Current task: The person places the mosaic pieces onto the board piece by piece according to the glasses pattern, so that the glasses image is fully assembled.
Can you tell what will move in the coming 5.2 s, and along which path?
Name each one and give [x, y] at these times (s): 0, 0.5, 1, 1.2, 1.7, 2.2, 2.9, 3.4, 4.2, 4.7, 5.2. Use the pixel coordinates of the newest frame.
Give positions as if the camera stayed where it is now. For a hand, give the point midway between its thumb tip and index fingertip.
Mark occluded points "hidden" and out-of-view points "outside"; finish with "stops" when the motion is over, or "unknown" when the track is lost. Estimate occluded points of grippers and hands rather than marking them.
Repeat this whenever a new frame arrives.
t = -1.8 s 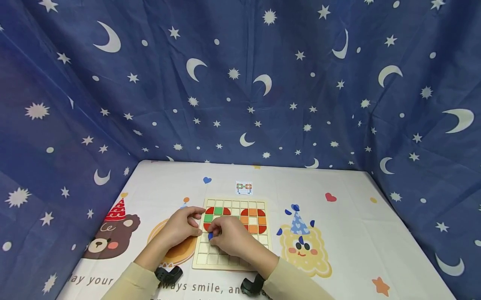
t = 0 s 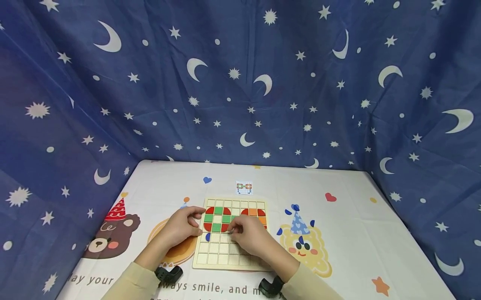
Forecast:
blue semicircle mosaic piece: [301, 241] [301, 240] [301, 240] [301, 240] [293, 238] [260, 240] [211, 245] [207, 246] stops
right hand: [230, 234] [265, 234] [295, 238] [300, 242] [292, 240] [259, 242] [210, 247] [206, 248] stops

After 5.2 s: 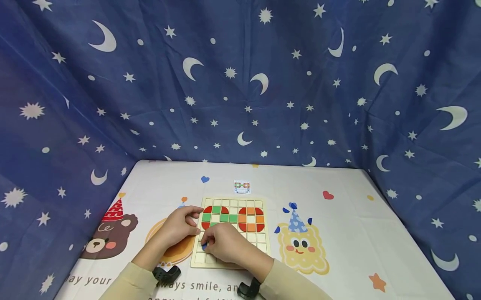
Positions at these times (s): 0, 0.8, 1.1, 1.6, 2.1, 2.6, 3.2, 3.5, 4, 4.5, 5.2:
blue semicircle mosaic piece: [286, 210] [286, 210] [286, 210] [286, 210] [285, 210] [274, 215] [229, 247] [212, 256] [209, 258] stops
right hand: [204, 248] [241, 240] [268, 229] [286, 215] [283, 212] [272, 219] [228, 250] [212, 260] stops

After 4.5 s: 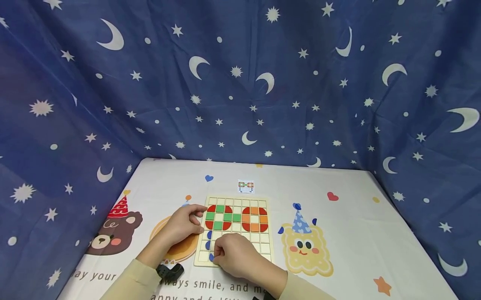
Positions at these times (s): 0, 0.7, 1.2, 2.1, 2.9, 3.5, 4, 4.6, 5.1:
blue semicircle mosaic piece: [281, 230] [281, 230] [281, 230] hidden [279, 231] [264, 236] stops
right hand: [215, 260] [214, 260] [222, 255] [274, 237] [276, 233] [261, 240] [262, 239] [267, 230] [269, 228]

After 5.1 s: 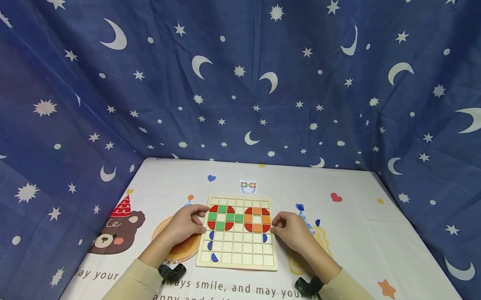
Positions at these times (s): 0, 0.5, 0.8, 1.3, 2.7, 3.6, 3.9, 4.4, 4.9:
blue semicircle mosaic piece: [318, 223] [318, 223] [318, 223] [318, 222] [299, 227] [270, 246] [266, 248] stops
right hand: [271, 228] [296, 225] [314, 226] [317, 221] [297, 229] [267, 249] [265, 250] [267, 252] [278, 236]

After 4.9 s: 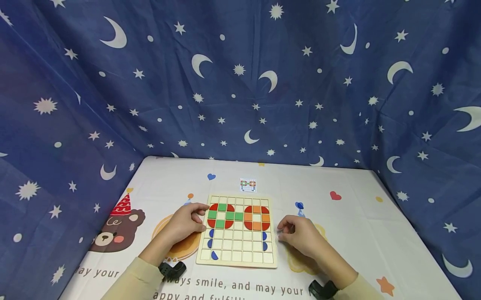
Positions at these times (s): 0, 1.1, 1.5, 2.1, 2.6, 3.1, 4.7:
blue semicircle mosaic piece: [300, 205] [300, 205] [301, 206] [303, 209] [302, 210] [297, 219] [258, 254]
right hand: [278, 234] [300, 206] [300, 208] [301, 210] [299, 212] [295, 221] [257, 256]

